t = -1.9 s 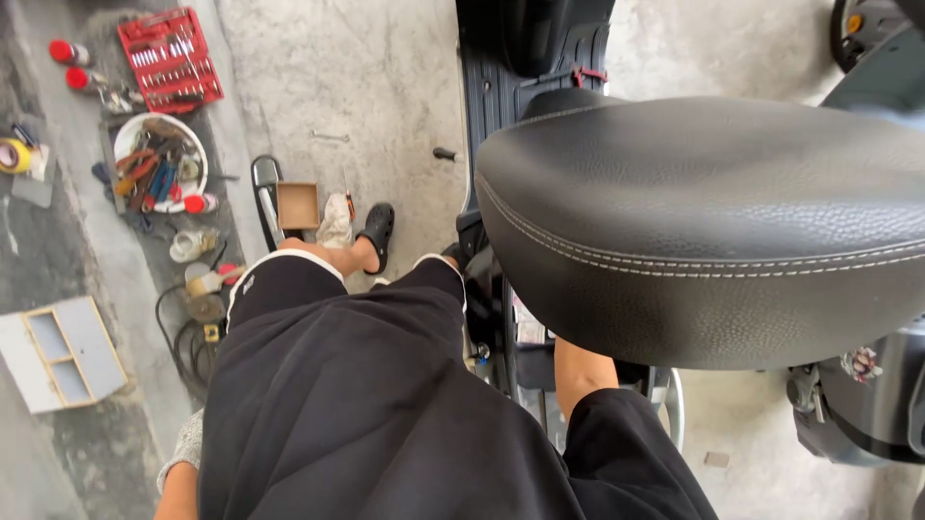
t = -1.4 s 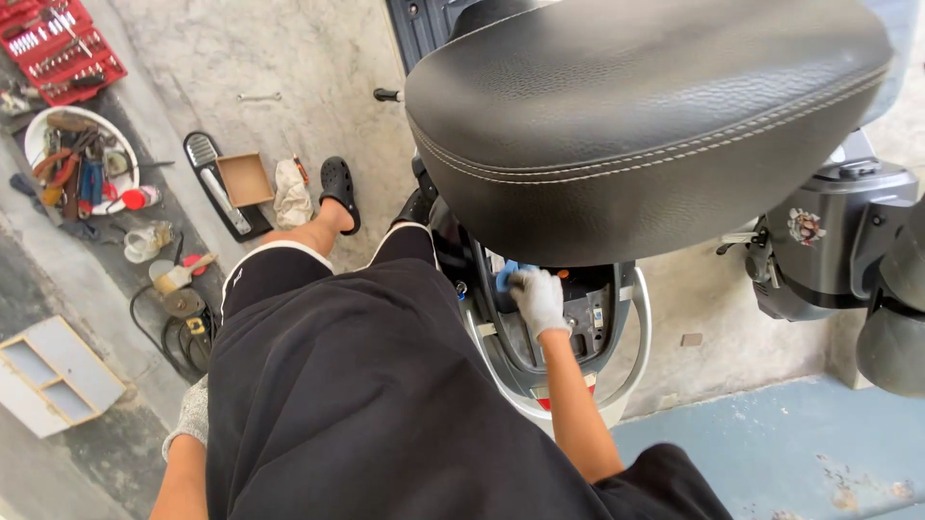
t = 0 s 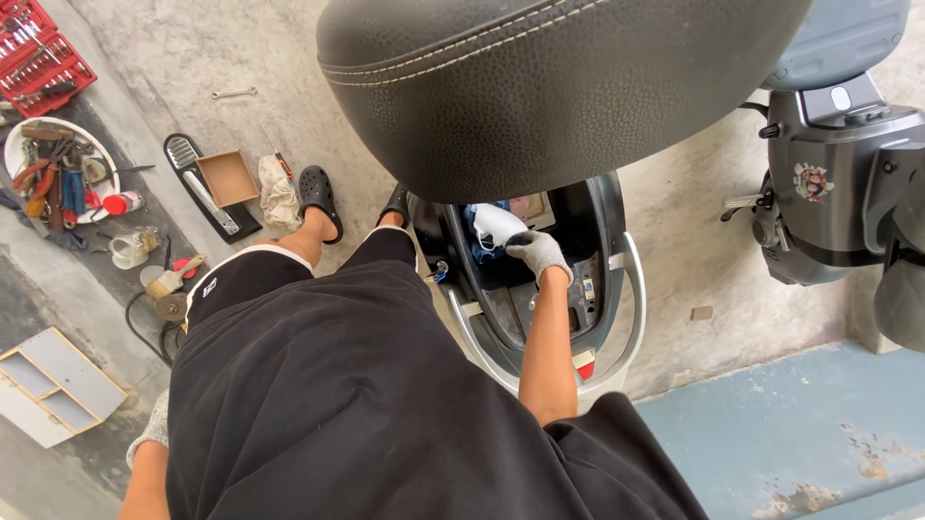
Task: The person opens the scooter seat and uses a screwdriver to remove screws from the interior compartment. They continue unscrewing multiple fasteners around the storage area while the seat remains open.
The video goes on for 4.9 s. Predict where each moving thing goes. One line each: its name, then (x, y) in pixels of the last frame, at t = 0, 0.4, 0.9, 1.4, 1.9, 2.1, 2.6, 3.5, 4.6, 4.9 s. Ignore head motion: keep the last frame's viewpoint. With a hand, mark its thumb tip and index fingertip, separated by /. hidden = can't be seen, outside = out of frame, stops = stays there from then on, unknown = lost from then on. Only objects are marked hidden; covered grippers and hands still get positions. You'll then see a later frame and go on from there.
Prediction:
yellow and black screwdriver: hidden hidden (303, 252) (508, 242) (559, 275) (560, 277) (562, 274) (598, 283) (592, 270) (597, 271)
white cloth: (497, 224) (492, 216) (522, 231) (520, 220) stops
left hand: (179, 386)/(183, 387) (168, 381)/(166, 381) (265, 276)/(273, 255) (490, 235)/(489, 233) (559, 284)/(557, 262) (557, 289)/(557, 265) (560, 287)/(554, 261) (600, 289)/(590, 269) (595, 281)/(595, 253) (597, 283)/(606, 257)
right hand: (504, 247)/(511, 239) (488, 223)/(490, 220) (496, 262)/(504, 248) (392, 326)/(400, 317) (452, 310)/(463, 306) (495, 290)/(506, 284) (545, 269)/(559, 255) (557, 275)/(558, 260) (438, 304)/(441, 295) (428, 306)/(432, 297)

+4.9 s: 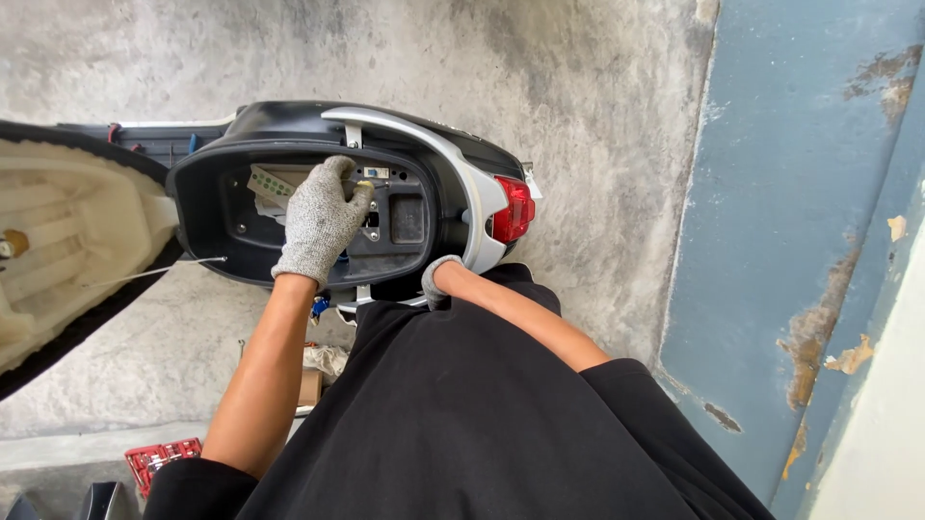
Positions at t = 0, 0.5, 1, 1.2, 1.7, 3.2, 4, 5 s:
yellow and black screwdriver: (360, 186) (379, 192) (377, 199) (374, 206) (384, 214) (370, 196) (383, 192) (386, 191)
left hand: (371, 192)/(350, 169) (387, 208)/(369, 185) (381, 225)/(376, 197) (386, 224)/(359, 219) (390, 233)/(376, 213) (366, 205)/(337, 211) (378, 231)/(389, 195) (378, 218)/(362, 191)
right hand: (436, 310)/(439, 297) (427, 308)/(424, 294) (402, 232)/(399, 220) (398, 183)/(390, 172) (421, 207)/(409, 197) (379, 201)/(356, 206) (395, 189)/(360, 206) (386, 199)/(360, 208)

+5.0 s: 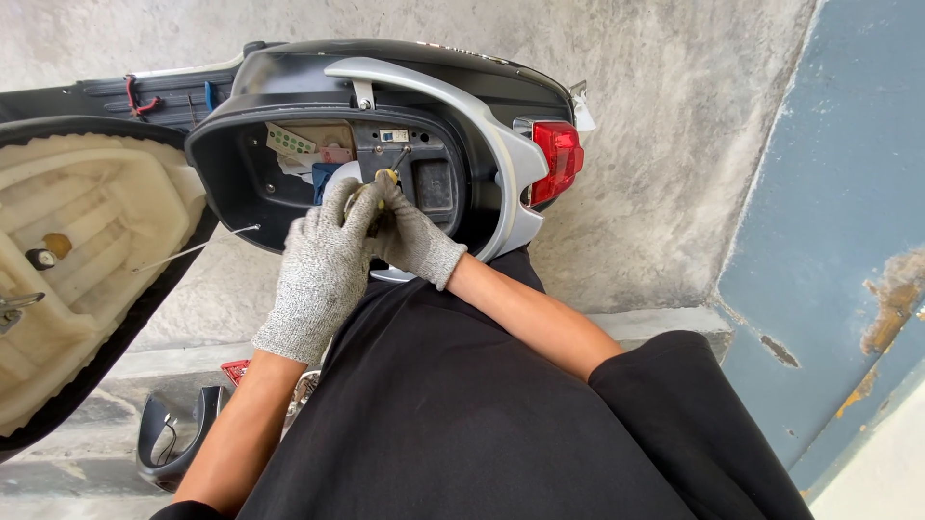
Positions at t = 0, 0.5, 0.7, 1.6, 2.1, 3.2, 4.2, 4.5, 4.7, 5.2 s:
yellow and black screwdriver: (383, 183) (373, 192) (380, 191) (385, 180) (382, 187) hidden (322, 188) stops
left hand: (371, 231)/(349, 198) (369, 214)/(333, 196) (378, 226)/(370, 188) (384, 223)/(346, 194) (380, 216)/(353, 211) (395, 192)/(363, 170) (336, 190)/(311, 178) (335, 191)/(308, 174) (336, 192)/(305, 172) (361, 197)/(356, 190)
right hand: (387, 185)/(359, 195) (382, 188)/(361, 195) (395, 173)/(361, 193) (396, 181)/(364, 196) (401, 184)/(374, 188) (420, 156)/(421, 128) (422, 169)/(417, 138) (423, 167)/(418, 136) (424, 166)/(418, 135) (422, 174)/(419, 145)

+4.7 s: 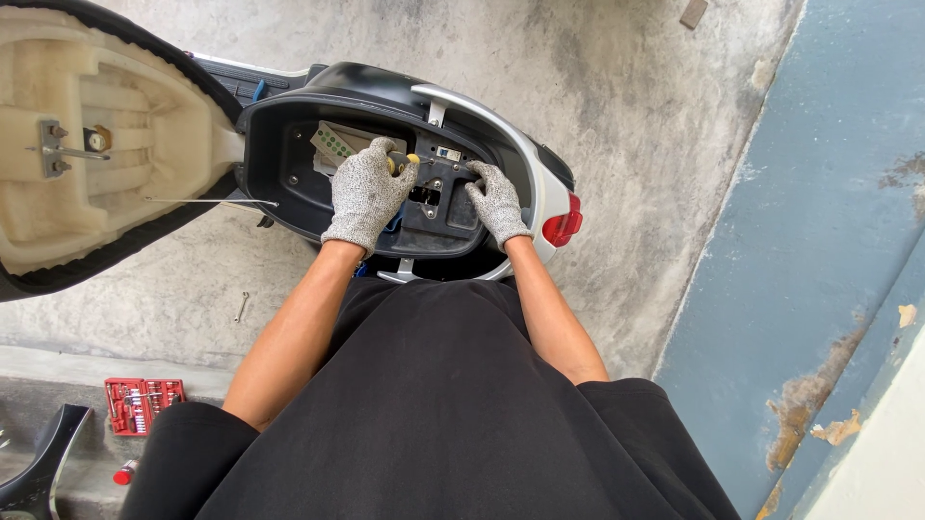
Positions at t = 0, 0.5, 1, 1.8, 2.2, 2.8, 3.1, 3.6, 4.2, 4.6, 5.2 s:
left hand: (416, 169)/(393, 148) (425, 185)/(423, 178) (406, 152)/(400, 168) (421, 203)/(399, 192) (406, 211)/(427, 189) (416, 194)/(396, 179) (403, 206)/(412, 184) (403, 213)/(414, 174) (403, 171)/(381, 162) (411, 165)/(406, 155) (429, 186)/(422, 172)
right hand: (467, 188)/(470, 164) (463, 194)/(468, 171) (417, 196)/(433, 158) (410, 181)/(411, 169) (414, 183)/(406, 166) (424, 173)/(422, 165) (411, 183)/(407, 165) (415, 184)/(412, 163) (417, 176)/(417, 159) (408, 179)/(413, 157) (424, 177)/(422, 148)

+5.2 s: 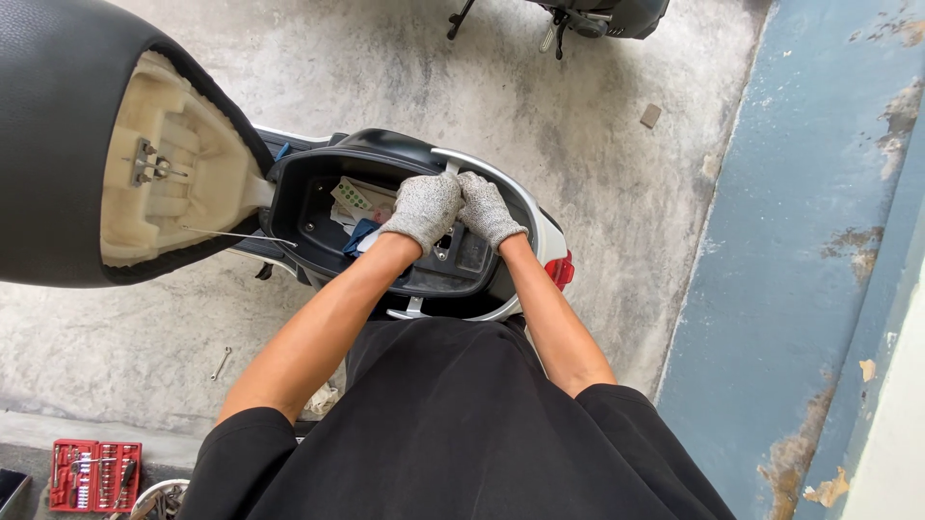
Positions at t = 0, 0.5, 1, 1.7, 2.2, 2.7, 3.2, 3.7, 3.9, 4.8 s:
yellow and black screwdriver: hidden hidden hidden hidden hidden (456, 183) (448, 225) (460, 225) (467, 222) (439, 251)
left hand: (463, 204)/(457, 194) (457, 197)/(444, 182) (456, 183)/(440, 180) (465, 191)/(447, 183) (477, 189)/(452, 190) (464, 199)/(442, 186) (453, 232)/(439, 217) (465, 237)/(454, 222) (464, 239)/(466, 224) (444, 222)/(449, 243)
right hand: (451, 207)/(450, 183) (448, 199)/(450, 186) (446, 196)/(452, 182) (454, 189)/(462, 182) (454, 197)/(455, 184) (478, 221)/(480, 199) (484, 253)/(506, 240) (488, 248)/(508, 237) (489, 248)/(509, 236) (441, 248)/(432, 264)

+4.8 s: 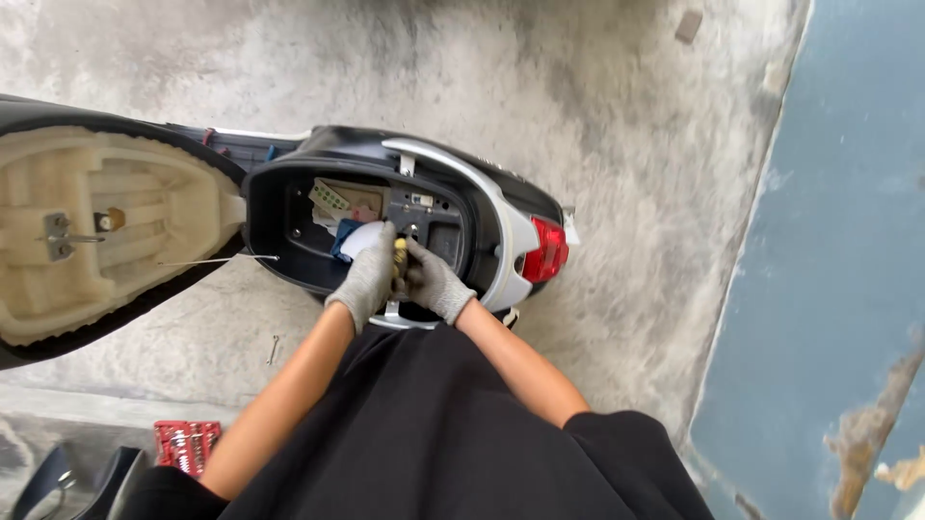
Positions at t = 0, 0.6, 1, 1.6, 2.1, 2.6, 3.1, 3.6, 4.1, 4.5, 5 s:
yellow and black screwdriver: (399, 253) (395, 234) hidden hidden hidden hidden (370, 249) (366, 243) (371, 246) (367, 248) hidden
left hand: (389, 228)/(400, 249) (393, 250)/(386, 228) (388, 253)/(375, 234) (395, 245)/(382, 253) (385, 259)/(391, 246) (384, 253)/(365, 261) (346, 269)/(350, 238) (354, 265)/(341, 238) (357, 262)/(339, 254) (365, 263)/(351, 250) (338, 276)/(350, 249)
right hand: (410, 243)/(402, 262) (408, 218)/(384, 236) (405, 228)/(391, 235) (422, 227)/(406, 223) (417, 254)/(419, 238) (395, 241)/(399, 220) (375, 251)/(381, 241) (375, 264)/(371, 241) (384, 258)/(376, 232) (376, 261)/(370, 230) (373, 257)/(364, 240)

